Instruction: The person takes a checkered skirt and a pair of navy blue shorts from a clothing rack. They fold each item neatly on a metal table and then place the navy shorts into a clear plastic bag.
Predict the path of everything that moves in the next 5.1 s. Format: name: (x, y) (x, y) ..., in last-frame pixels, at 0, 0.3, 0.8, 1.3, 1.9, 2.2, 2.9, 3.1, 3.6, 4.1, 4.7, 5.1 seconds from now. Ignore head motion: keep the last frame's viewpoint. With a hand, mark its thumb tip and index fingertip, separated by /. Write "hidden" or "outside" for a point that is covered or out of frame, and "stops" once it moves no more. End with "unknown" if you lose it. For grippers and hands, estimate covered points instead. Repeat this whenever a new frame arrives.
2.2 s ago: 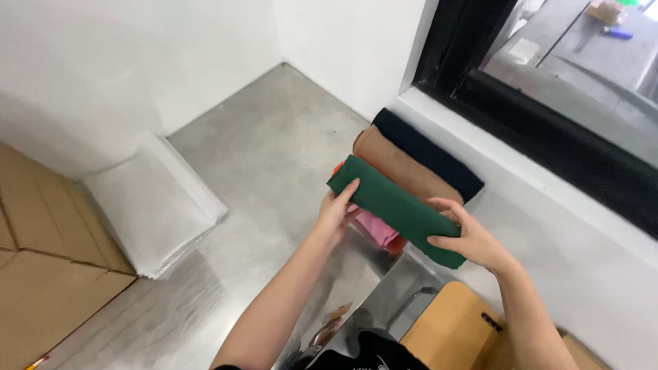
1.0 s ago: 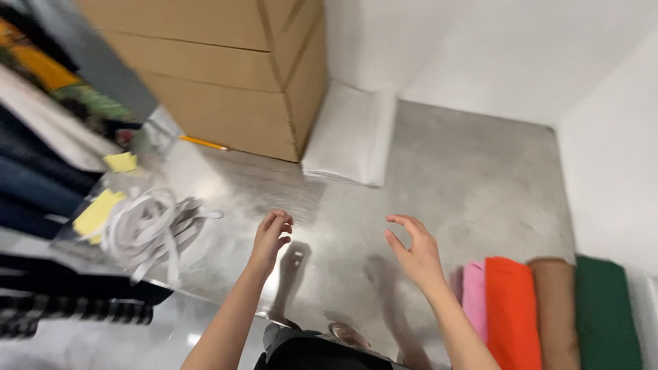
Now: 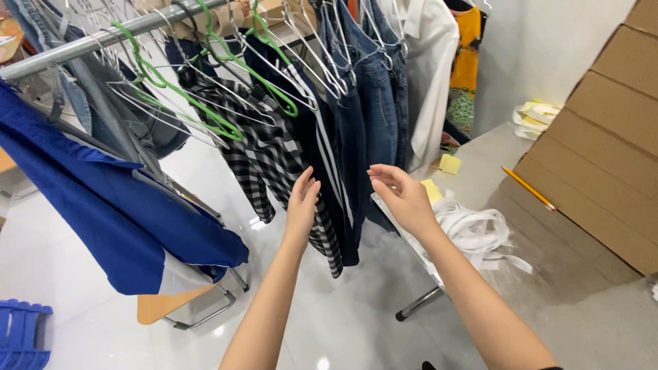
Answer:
black and white checkered skirt: (269, 159) (269, 159) (272, 142) (273, 162) (248, 138) (247, 148) (291, 213) (298, 219) (372, 250) (443, 341) outside outside
black plastic hanger: (218, 64) (218, 64) (218, 64) (220, 71) (228, 81) (248, 84) (250, 91) (250, 91) (250, 91) (250, 91) hidden hidden
green plastic hanger: (252, 72) (252, 72) (252, 72) (252, 72) (252, 72) (250, 78) (264, 73) (260, 87) (260, 87) (260, 87) hidden hidden
left hand: (317, 183)/(311, 171) (275, 154)/(273, 145) (270, 127)/(259, 118) (260, 111)/(240, 102) (269, 150)/(264, 150) (248, 146)/(246, 148) (266, 150)/(264, 153) (286, 158)/(287, 160) (357, 262)/(350, 248) (405, 284)/(405, 275) outside outside
right hand: (374, 183)/(373, 167) (314, 133)/(307, 122) (258, 79)/(248, 67) (237, 97)/(239, 100) (231, 90)/(234, 99) (248, 68)/(242, 72) (286, 101)/(288, 82) (285, 182)/(286, 142) (384, 205)/(380, 202) (590, 355)/(605, 325) outside outside

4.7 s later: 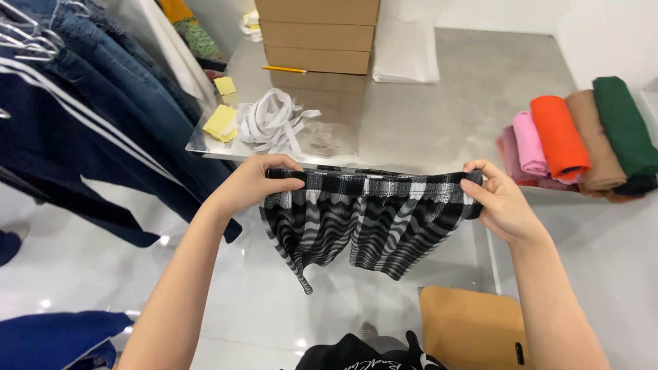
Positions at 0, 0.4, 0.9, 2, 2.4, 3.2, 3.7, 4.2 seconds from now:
black and white checkered skirt: (365, 221) (357, 249) (346, 285) (358, 293) (345, 284) (394, 281) (407, 267) (400, 275)
left hand: (302, 184)/(301, 181) (341, 215)/(342, 202) (361, 249)/(373, 224) (368, 252)/(373, 240) (377, 237)/(370, 208) (328, 253)/(332, 241) (336, 267)/(336, 259) (320, 276)/(318, 274)
right hand: (463, 183)/(465, 172) (398, 211)/(397, 213) (371, 251)/(370, 226) (436, 260)/(433, 239) (388, 244)/(396, 233) (436, 254)/(452, 239) (507, 224)/(513, 217) (468, 230)/(480, 224)

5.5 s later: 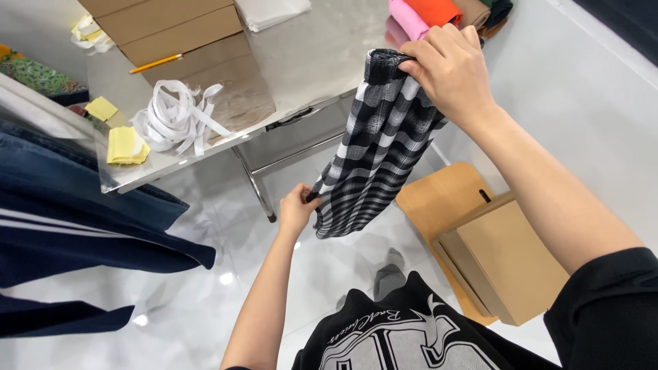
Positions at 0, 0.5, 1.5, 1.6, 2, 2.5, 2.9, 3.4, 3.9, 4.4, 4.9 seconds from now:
black and white checkered skirt: (378, 149) (375, 116) (355, 11) (352, 23) (351, 35) (355, 32) (357, 32) (357, 38) stops
left hand: (320, 201)/(314, 197) (317, 163)/(313, 166) (318, 45)/(317, 50) (316, 46)/(317, 51) (321, 40)/(316, 49) (325, 48)/(320, 46) (343, 42)/(332, 41) (351, 50)/(331, 39) (348, 48)/(331, 41) (350, 46)/(332, 42) (342, 35)/(327, 17)
right hand: (400, 60)/(407, 51) outside outside outside outside outside outside outside (347, 12)/(344, 11) (351, 15)/(345, 5) (357, 21)/(349, 17)

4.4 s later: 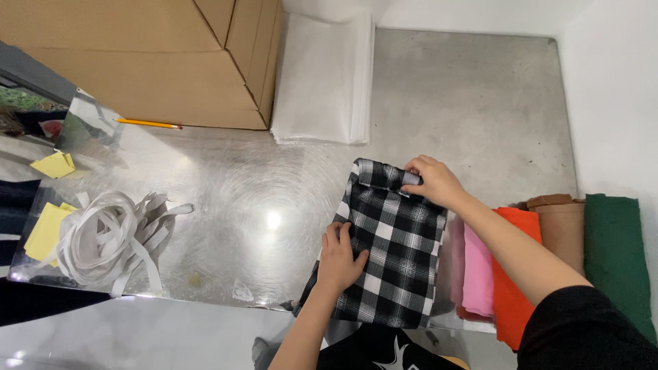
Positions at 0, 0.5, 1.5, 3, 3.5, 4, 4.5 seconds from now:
black and white checkered skirt: (386, 247) (384, 258) (374, 276) (356, 273) (356, 262) (346, 271) (349, 268)
left hand: (365, 252)/(349, 225) (360, 237)/(357, 199) (339, 236)/(341, 217) (318, 244)/(316, 233) (312, 216)/(317, 197) (295, 234)/(302, 227) (305, 224)/(309, 203)
right hand: (404, 190)/(406, 171) (399, 216)/(394, 201) (405, 265)/(411, 244) (388, 259)/(396, 246) (388, 236)/(392, 212) (378, 249)/(381, 245) (373, 239)/(373, 214)

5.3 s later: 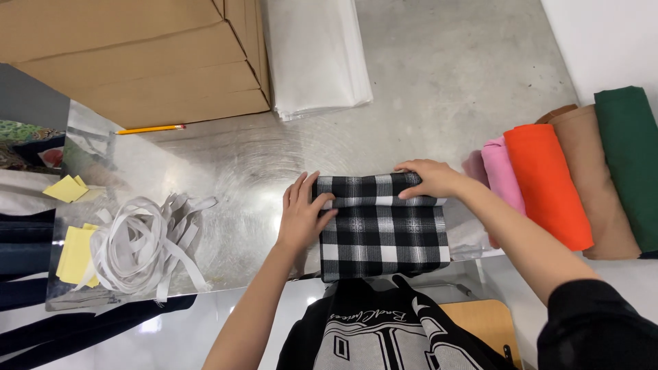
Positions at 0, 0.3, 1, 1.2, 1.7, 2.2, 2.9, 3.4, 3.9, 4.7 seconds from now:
black and white checkered skirt: (380, 224) (380, 221) (383, 232) (377, 231) (370, 237) (371, 230) (365, 209) (348, 193) (303, 211) (198, 248)
left hand: (335, 210)/(331, 198) (343, 197)/(336, 163) (337, 210)/(343, 185) (332, 210)/(331, 178) (329, 224)/(327, 193) (340, 212)/(330, 197) (344, 219)/(342, 185) (346, 195)/(332, 177) (310, 237)/(303, 204) (236, 266)/(206, 244)
right hand: (398, 197)/(395, 169) (389, 188)/(385, 167) (400, 208)/(400, 177) (395, 209)/(396, 178) (395, 221)/(391, 200) (397, 222)/(395, 192) (395, 212)/(397, 174) (384, 200)/(383, 181) (345, 207)/(339, 170) (260, 256)/(229, 223)

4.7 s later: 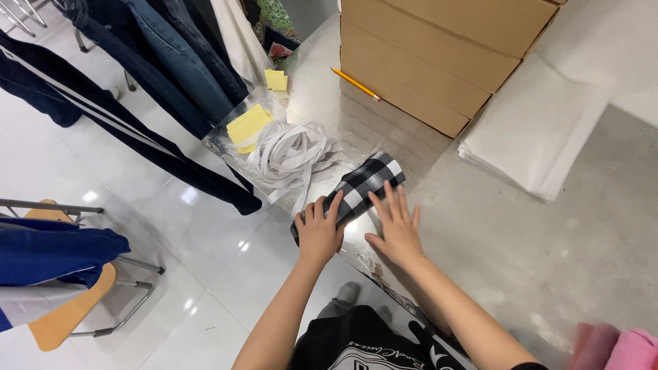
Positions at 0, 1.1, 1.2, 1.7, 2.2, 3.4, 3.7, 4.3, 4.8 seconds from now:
black and white checkered skirt: (352, 193) (350, 197) (348, 197) (333, 169) (323, 151) (273, 125) stops
navy shorts with white stripes: (113, 118) (113, 118) (113, 118) (113, 118) (113, 118) (113, 118) (135, 116) (115, 114) (93, 110)
bundle of white straps: (291, 154) (291, 154) (291, 154) (286, 152) (280, 139) (256, 154) stops
left hand: (341, 225)/(340, 192) (342, 227)/(331, 196) (341, 226)/(331, 196) (324, 199)/(311, 169) (314, 183)/(301, 153) (57, 90)/outside outside outside (2, 100)/outside
right hand: (367, 235)/(370, 193) (347, 224)/(338, 195) (347, 223)/(337, 194) (367, 232)/(381, 203) (370, 234)/(382, 207) (22, 73)/outside outside outside outside

